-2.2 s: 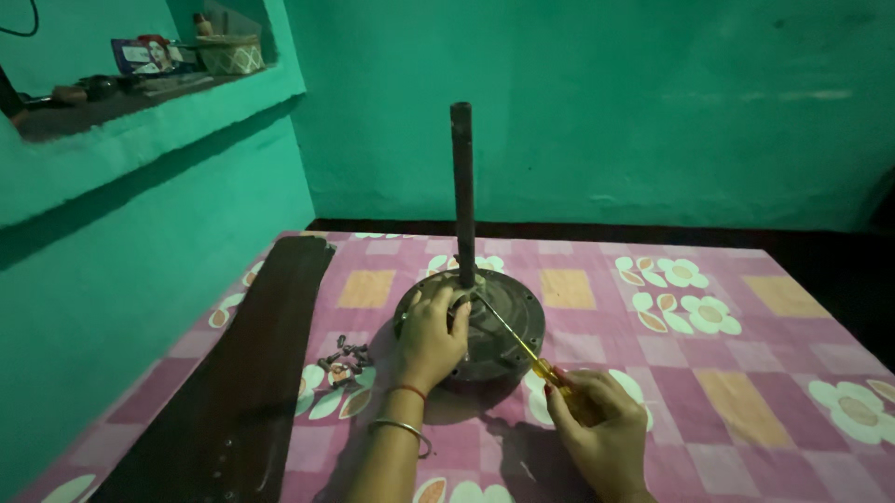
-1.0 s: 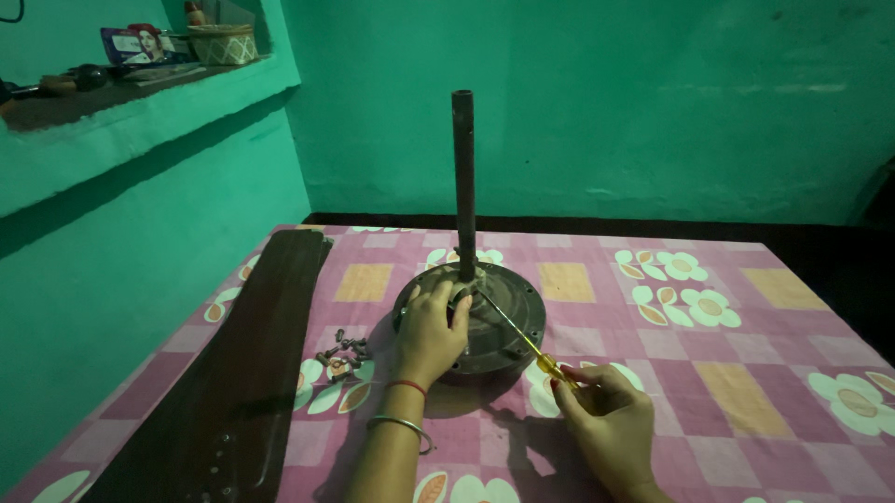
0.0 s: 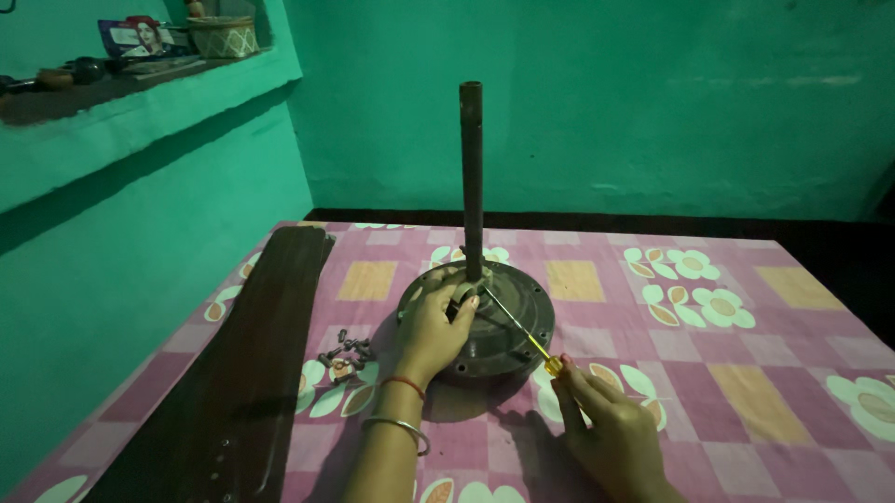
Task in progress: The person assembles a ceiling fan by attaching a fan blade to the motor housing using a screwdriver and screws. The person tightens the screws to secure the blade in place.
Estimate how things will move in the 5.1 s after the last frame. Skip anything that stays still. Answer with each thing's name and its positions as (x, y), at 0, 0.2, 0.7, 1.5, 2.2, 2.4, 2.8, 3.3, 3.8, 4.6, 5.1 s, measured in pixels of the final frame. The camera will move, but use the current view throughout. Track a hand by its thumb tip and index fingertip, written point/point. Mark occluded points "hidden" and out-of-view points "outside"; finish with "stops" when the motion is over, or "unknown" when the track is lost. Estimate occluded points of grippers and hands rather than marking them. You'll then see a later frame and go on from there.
right hand: (562, 390)/(564, 360) (561, 390)/(561, 355) (561, 390)/(560, 367) (575, 378)/(562, 378) (576, 381)/(569, 372) (575, 379)/(564, 371) (579, 379)/(569, 373) (588, 367)/(566, 383) (575, 378)/(572, 360) stops

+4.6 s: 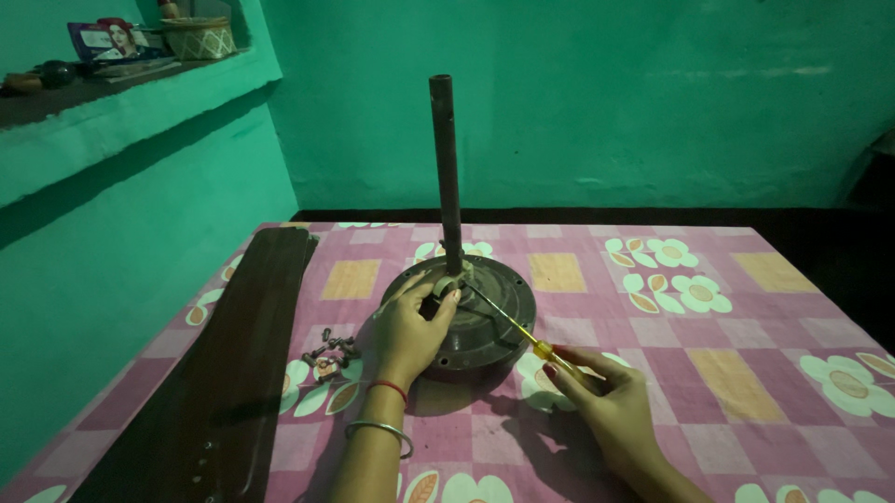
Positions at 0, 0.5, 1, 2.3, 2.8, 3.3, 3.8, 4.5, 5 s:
right hand: (561, 371)/(557, 355) (558, 369)/(553, 357) (562, 368)/(555, 359) (561, 368)/(549, 363) (570, 353)/(549, 368) (563, 368)/(554, 360) (555, 370)/(553, 356) (552, 369)/(551, 355) (559, 364)/(549, 361)

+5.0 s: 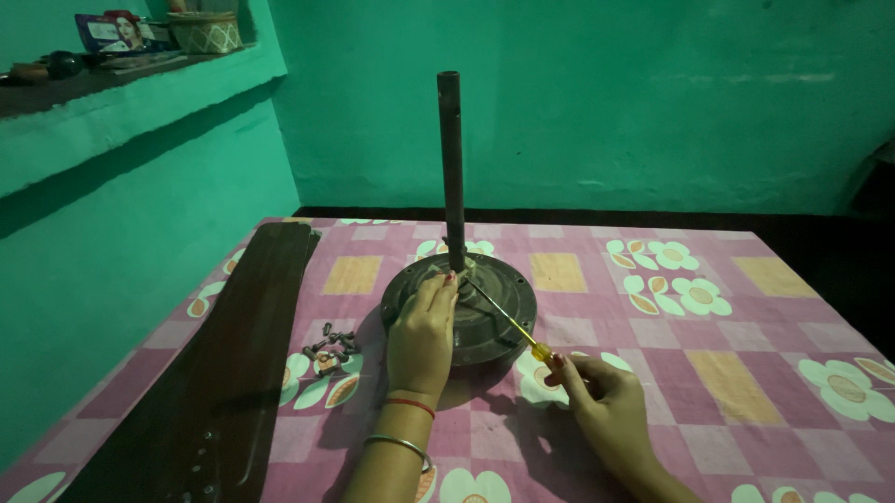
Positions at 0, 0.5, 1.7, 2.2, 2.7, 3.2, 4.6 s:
right hand: (561, 365)/(551, 362) (562, 362)/(554, 361) (548, 371)/(554, 353) (556, 369)/(554, 356) (563, 363)/(553, 374) (563, 365)/(548, 371) (569, 365)/(549, 384)

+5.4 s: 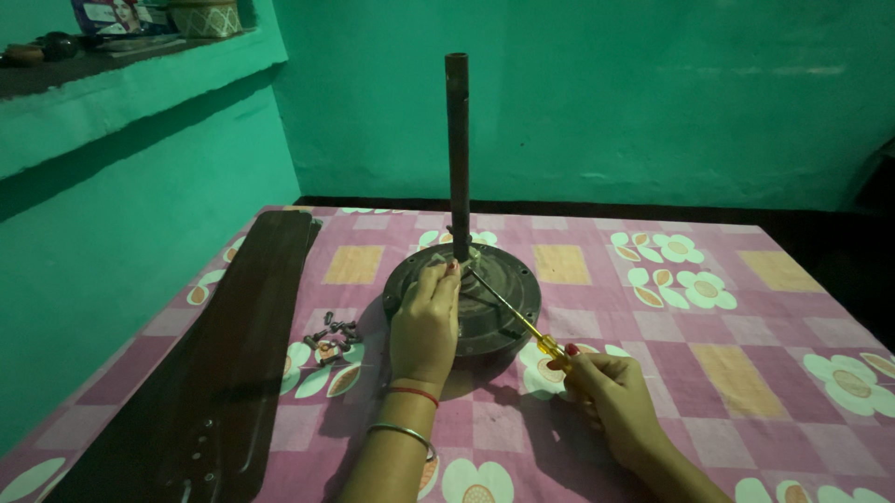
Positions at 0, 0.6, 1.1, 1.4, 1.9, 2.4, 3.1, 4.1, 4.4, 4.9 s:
right hand: (575, 357)/(554, 371) (556, 370)/(556, 348) (559, 365)/(567, 336) (558, 359)/(554, 342) (562, 361)/(552, 359) (556, 363)/(546, 362) (555, 367)/(558, 349) stops

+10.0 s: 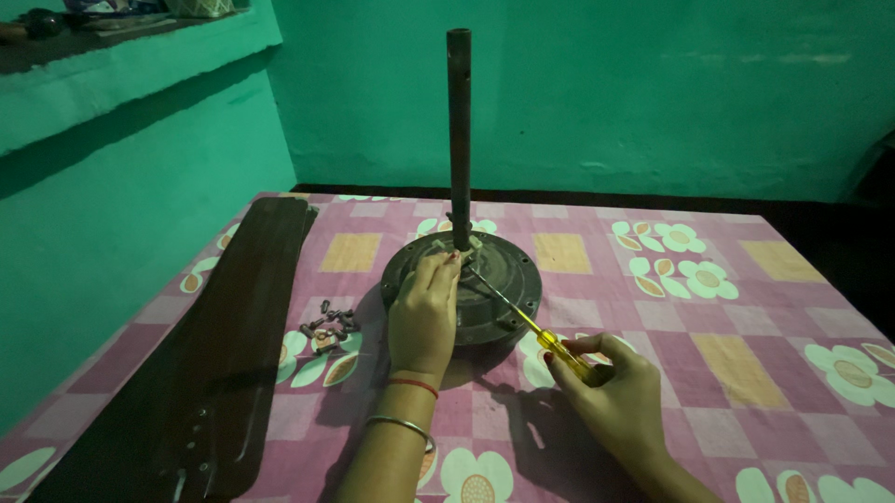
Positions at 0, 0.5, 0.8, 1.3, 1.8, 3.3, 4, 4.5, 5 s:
yellow-handled screwdriver: (540, 333) (541, 331) (540, 332) (541, 331) (542, 329) (546, 335) (577, 293) (505, 236) (510, 233)
right hand: (555, 360)/(569, 348) (556, 356)/(569, 346) (556, 358)/(564, 350) (557, 358)/(570, 346) (557, 358)/(567, 344) (560, 362)/(567, 335) (537, 324)/(534, 312) (476, 267)/(485, 261) (480, 270)/(486, 267)

